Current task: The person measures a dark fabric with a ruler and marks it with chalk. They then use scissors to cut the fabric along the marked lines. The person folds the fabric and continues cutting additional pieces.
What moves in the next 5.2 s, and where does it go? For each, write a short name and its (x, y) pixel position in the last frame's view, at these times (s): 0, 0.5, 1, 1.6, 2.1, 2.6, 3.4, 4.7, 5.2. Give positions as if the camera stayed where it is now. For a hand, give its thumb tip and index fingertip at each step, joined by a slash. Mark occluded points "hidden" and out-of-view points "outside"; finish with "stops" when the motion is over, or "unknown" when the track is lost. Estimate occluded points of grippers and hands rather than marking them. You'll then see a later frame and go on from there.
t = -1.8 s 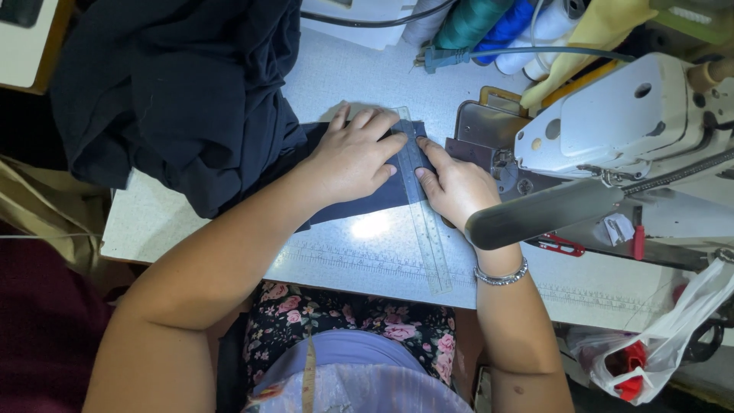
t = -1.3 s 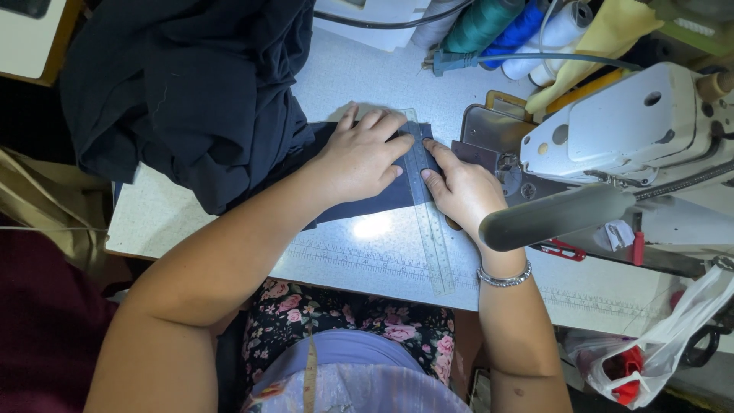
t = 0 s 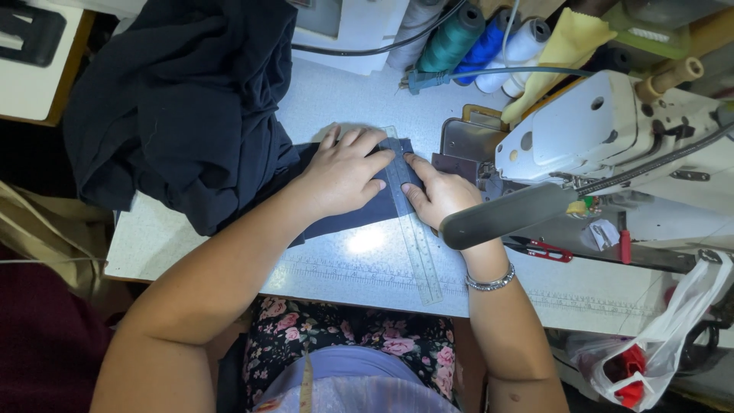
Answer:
yellow tailor's chalk: hidden hidden (425, 184) (418, 185) (413, 185) (416, 182) hidden (416, 170) (411, 175)
left hand: (382, 183)/(392, 157) (385, 184)/(389, 161) (388, 184)/(391, 156) (378, 170)/(386, 147) (382, 176)/(389, 149) (396, 191)/(389, 152) (397, 203)/(394, 146) stops
right hand: (407, 187)/(409, 159) (416, 171)/(411, 151) (428, 182)/(419, 172) (419, 188)/(424, 187) (410, 182)/(418, 185) (412, 180)/(420, 182) (411, 180)/(420, 181) (420, 168)/(417, 162) (413, 165)/(403, 164)

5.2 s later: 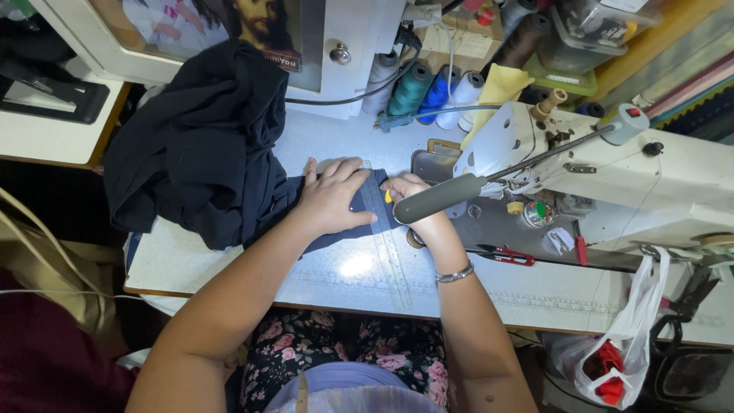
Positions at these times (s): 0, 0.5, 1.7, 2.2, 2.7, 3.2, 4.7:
right hand: (390, 187)/(381, 187) (394, 189)/(383, 188) (389, 193)/(389, 194) (388, 196)/(385, 197) (388, 198)/(384, 195) (385, 192)/(379, 197) (397, 222)/(393, 228)

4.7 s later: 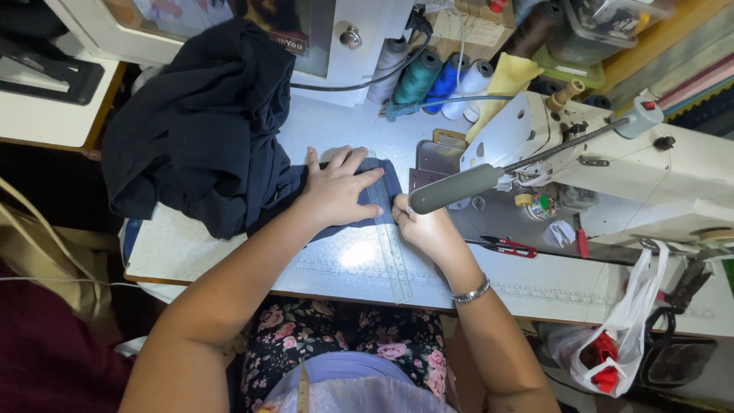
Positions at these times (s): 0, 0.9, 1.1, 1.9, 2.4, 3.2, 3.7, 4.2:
clear plastic ruler: (385, 227) (387, 226) (386, 225) (387, 226) (385, 224) (403, 209) (438, 199) (436, 203)
yellow tailor's chalk: hidden (388, 183) (384, 177) (438, 198) (473, 212) (480, 207) stops
left hand: (380, 209)/(378, 175) (380, 210)/(371, 172) (378, 210)/(379, 182) (375, 210)/(376, 186) (350, 169)/(350, 155) (344, 167)/(350, 164) (350, 171)/(362, 168) (359, 179)/(364, 160)
right hand: (401, 213)/(397, 219) (385, 186)/(385, 183) (385, 180)/(385, 178) (379, 146)/(380, 148) (481, 214)/(475, 209) (432, 255)/(416, 236) (468, 227)/(459, 208) (486, 255)/(498, 241)

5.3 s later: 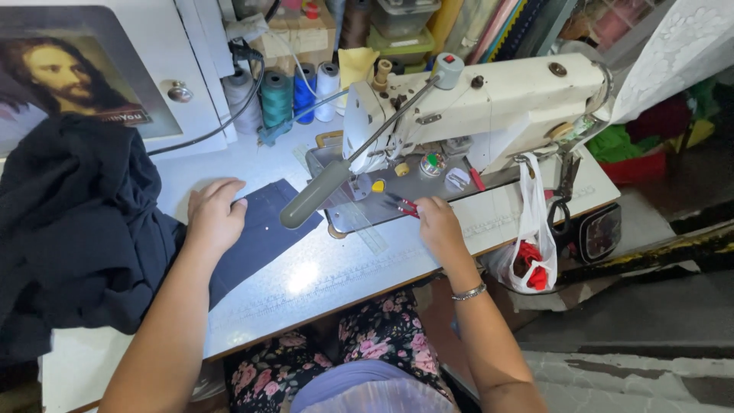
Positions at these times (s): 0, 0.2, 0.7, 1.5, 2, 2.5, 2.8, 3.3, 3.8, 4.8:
red thread snips: (405, 206) (404, 184) stops
pink-handled fabric scissors: (563, 195) (563, 195) (563, 195) (563, 195) (565, 187) (576, 207) (583, 218) (623, 280) (414, 289) (394, 283)
left hand: (243, 199)/(244, 183) (248, 204)/(246, 187) (249, 206)/(245, 190) (251, 205)/(245, 188) (246, 207)/(244, 190) (249, 205)/(245, 190) (261, 208)/(270, 204) (273, 227)/(291, 206) (275, 236)/(276, 178) (256, 198)/(258, 181)
right hand: (421, 210)/(414, 205) (432, 194)/(426, 183) (426, 224)/(425, 217) (492, 221)/(492, 210) (545, 197)/(564, 204) (561, 230)/(562, 248) (565, 238)/(574, 240) (605, 275)/(608, 288) (431, 334)/(444, 324) (411, 323)/(426, 313)

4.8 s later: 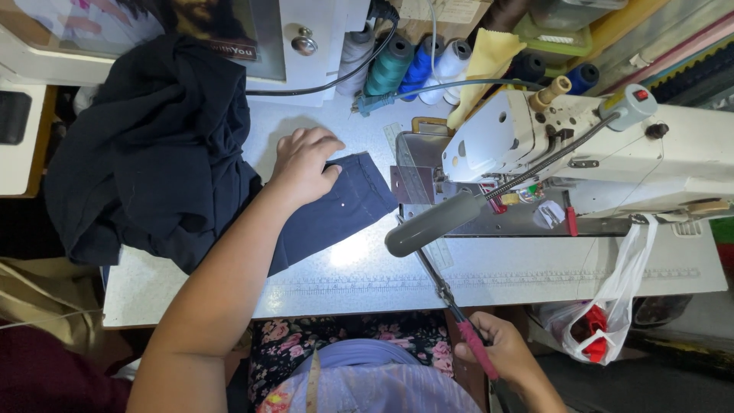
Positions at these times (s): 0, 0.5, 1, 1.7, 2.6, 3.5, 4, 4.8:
pink-handled fabric scissors: (447, 298) (440, 282) (441, 281) (449, 281) (451, 281) (445, 279) (441, 273) (431, 261)
left hand: (338, 167)/(344, 148) (373, 208)/(375, 168) (360, 176)/(376, 171) (379, 191)/(383, 184) (380, 191)/(390, 199) (358, 204)/(359, 193) (353, 224)/(375, 209) (348, 224)/(374, 208)
right hand: (453, 346)/(472, 343) (449, 329)/(464, 325) (446, 325)/(468, 323) (449, 326)/(463, 321) (455, 325)/(473, 321) (453, 322)/(471, 319) (452, 317)/(472, 313) (439, 309)/(465, 304)

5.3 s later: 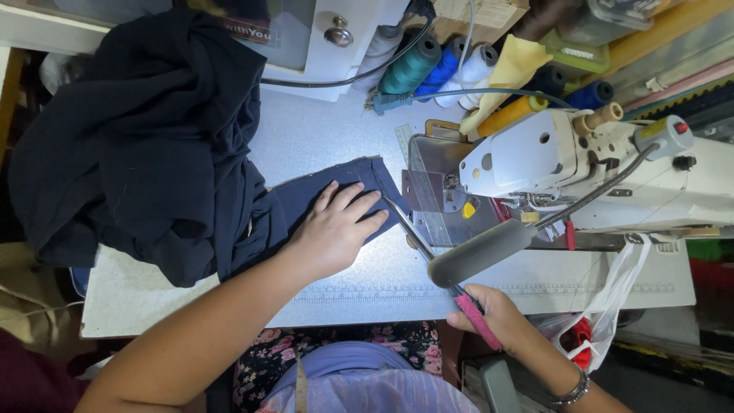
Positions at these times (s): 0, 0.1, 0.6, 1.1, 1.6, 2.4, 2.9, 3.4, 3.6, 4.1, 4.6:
pink-handled fabric scissors: (439, 266) (440, 266) (439, 267) (430, 255) (429, 255) (428, 256) (428, 254) (416, 242) (411, 239) (409, 238) (405, 237)
left hand: (355, 229)/(384, 215) (353, 230)/(384, 215) (355, 232)/(383, 216) (364, 228)/(381, 219) (363, 235)/(375, 220) (364, 238)/(377, 222) (364, 242)/(374, 218) stops
right hand: (445, 316)/(474, 314) (445, 315)/(474, 314) (445, 316)/(473, 315) (432, 314)/(437, 298) (436, 304)/(442, 278) (431, 300)/(444, 285) (433, 298)/(449, 287) (418, 282)/(445, 284) (411, 280)/(436, 282) (407, 275)/(430, 280) (400, 279)/(427, 281)

